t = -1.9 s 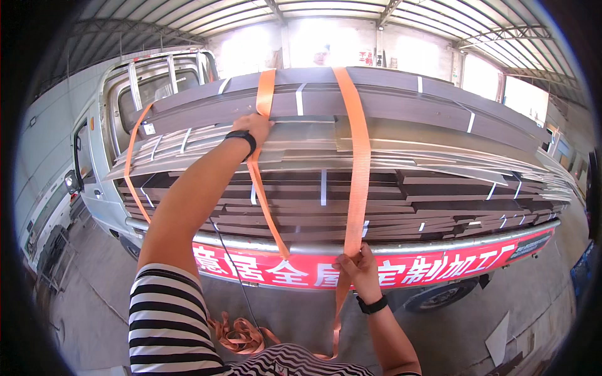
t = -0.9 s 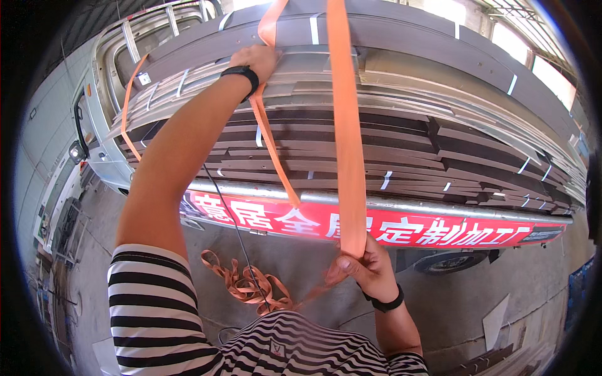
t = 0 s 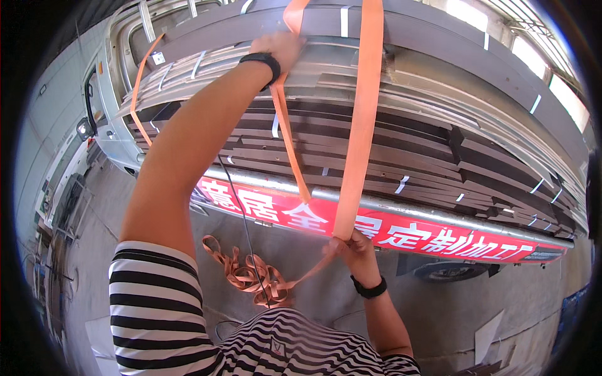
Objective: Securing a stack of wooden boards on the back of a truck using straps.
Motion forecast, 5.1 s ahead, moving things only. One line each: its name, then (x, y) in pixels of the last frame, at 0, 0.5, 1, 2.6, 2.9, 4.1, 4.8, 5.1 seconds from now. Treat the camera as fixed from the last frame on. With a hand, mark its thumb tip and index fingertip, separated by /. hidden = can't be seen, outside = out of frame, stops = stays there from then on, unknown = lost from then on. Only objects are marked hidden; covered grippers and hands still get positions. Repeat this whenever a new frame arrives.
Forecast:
long orange cargo strap: (356, 169) (353, 179) (357, 162) (345, 149) (343, 148) (339, 161) (339, 175) (327, 181)
left hand: (306, 38)/(287, 46) (302, 37)/(288, 47) (303, 37)/(286, 46) (304, 38)/(286, 48) (301, 37)/(283, 49) (305, 36)/(292, 44) (319, 29)/(300, 36) (295, 45)/(283, 44)
right hand: (336, 240)/(333, 236) (340, 231)/(335, 233) (341, 223)/(337, 217) (333, 224)/(343, 215) (334, 229)/(341, 224) (329, 256)/(330, 255) (352, 302)/(350, 301) (347, 303)/(347, 303)

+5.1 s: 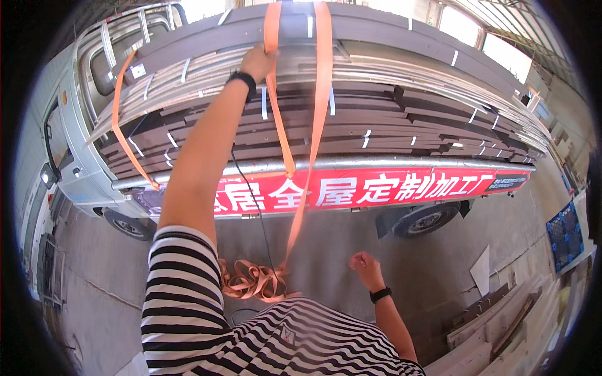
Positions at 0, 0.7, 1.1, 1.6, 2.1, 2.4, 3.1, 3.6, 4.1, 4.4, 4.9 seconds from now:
long orange cargo strap: (315, 146) (323, 129) (359, 101) (390, 113) (383, 104) (383, 104) (383, 104) (383, 104) (383, 104) (380, 108) (445, 104)
left hand: (273, 48)/(260, 48) (337, 139)/(329, 132) (371, 91)/(366, 83) (384, 54)/(371, 50) (375, 50)/(359, 51) (372, 48)/(358, 49) (364, 45)/(350, 45) (359, 43)/(346, 44) (360, 44)/(347, 46) (357, 44)/(348, 44) (455, 115)/(448, 108)
right hand: (353, 257)/(353, 257) (364, 271)/(365, 270) (384, 272)/(382, 274) (450, 154)/(449, 153) (425, 54)/(430, 44) (441, 60)/(443, 57) (488, 68)/(488, 70) (510, 106)/(506, 104) (505, 102)/(503, 101) (503, 108)/(500, 110) (464, 176)/(451, 176)

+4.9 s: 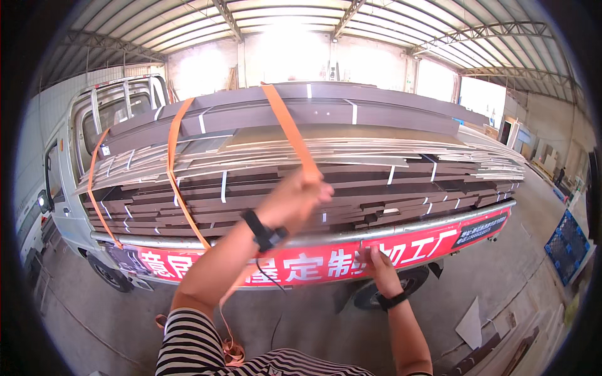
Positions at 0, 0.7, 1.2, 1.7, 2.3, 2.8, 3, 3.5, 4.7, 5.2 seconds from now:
long orange cargo strap: (309, 174) (452, 203) (427, 211) (412, 186) (387, 188) (386, 197) (385, 196) (363, 169) (397, 180) (399, 169)
left hand: (320, 184)/(321, 176) (370, 293)/(369, 289) (362, 318)/(358, 315) (372, 296)/(374, 294) (345, 306)/(346, 301) (355, 312)/(354, 309) (361, 307)/(363, 303) (364, 283)/(373, 287) (353, 302)/(358, 305) (360, 292)/(364, 291)
right hand: (375, 246)/(363, 248) (459, 156)/(456, 156) (422, 219)/(421, 213) (418, 182)/(411, 171) (395, 199)/(383, 199) (397, 206)/(387, 208) (395, 205)/(385, 206) (371, 127)/(361, 124) (401, 179)/(392, 182) (414, 165)/(405, 162)

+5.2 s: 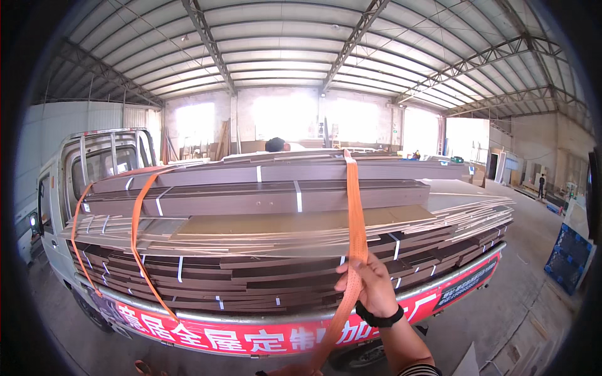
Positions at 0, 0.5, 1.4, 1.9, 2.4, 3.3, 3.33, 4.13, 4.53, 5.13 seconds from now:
long orange cargo strap: (357, 249) (371, 214) (355, 285) (339, 302) (339, 305) (323, 312) (323, 312) (323, 315) (318, 326) (321, 317)
left hand: (317, 369)/(323, 367) (330, 331)/(335, 331) (322, 351)/(321, 356) (302, 338)/(301, 339) (310, 340)/(309, 350) (308, 330)/(311, 338) (310, 330)/(312, 340) (312, 337)/(313, 349) (309, 333)/(312, 342) (316, 339)/(319, 350)
right hand: (358, 259)/(349, 255) (402, 109)/(396, 105) (343, 292)/(339, 300) (331, 305)/(329, 307) (335, 310)/(328, 320) (317, 343)/(321, 333) (323, 328)/(328, 317) (323, 281)/(322, 294) (323, 281)/(319, 295) (316, 323)/(317, 329)

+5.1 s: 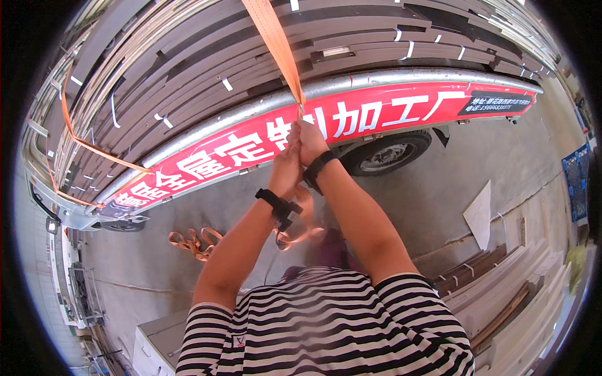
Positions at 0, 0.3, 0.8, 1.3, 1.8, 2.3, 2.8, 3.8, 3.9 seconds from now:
long orange cargo strap: (299, 105) (302, 106) (294, 109) (299, 109) (298, 92) (309, 101) (322, 106) (297, 111) (301, 110)
left hand: (295, 140)/(302, 156) (311, 137)/(296, 120) (306, 108)/(287, 96) (306, 108)/(290, 92) (294, 87)/(302, 88) (273, 97)/(290, 96) (316, 126)/(316, 126) (301, 116)/(316, 127) (308, 121)/(319, 133)
right hand: (296, 116)/(297, 125) (314, 119)/(315, 127) (320, 116)/(317, 122) (300, 118)/(289, 126) (307, 67)/(307, 75) (333, 147)/(335, 144) (311, 116)/(320, 115) (323, 153)/(329, 155) (328, 158)/(334, 158)

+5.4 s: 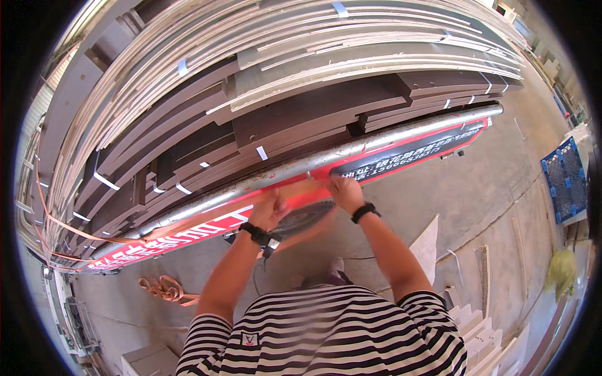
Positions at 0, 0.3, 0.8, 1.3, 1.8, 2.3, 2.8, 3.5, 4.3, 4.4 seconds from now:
long orange cargo strap: (299, 190) (298, 183) (309, 183) (303, 181) (311, 181) (321, 176) (381, 176) (313, 181) (239, 176) (265, 137)
left hand: (274, 188)/(281, 194) (283, 183)/(290, 182) (309, 183)/(313, 194) (289, 201)/(290, 204) (303, 172)/(326, 154) (308, 173)/(327, 152) (268, 170)/(272, 161) (159, 194)/(166, 188) (168, 194)/(173, 180) (179, 176)/(188, 161)
right hand: (325, 191)/(326, 189) (322, 173)/(320, 182) (313, 210)/(308, 225) (302, 180)/(294, 182) (301, 187)/(303, 188) (330, 188)/(331, 185) (501, 206)/(507, 200) (497, 199)/(509, 185) (507, 147)/(512, 136) (564, 170)/(567, 164)

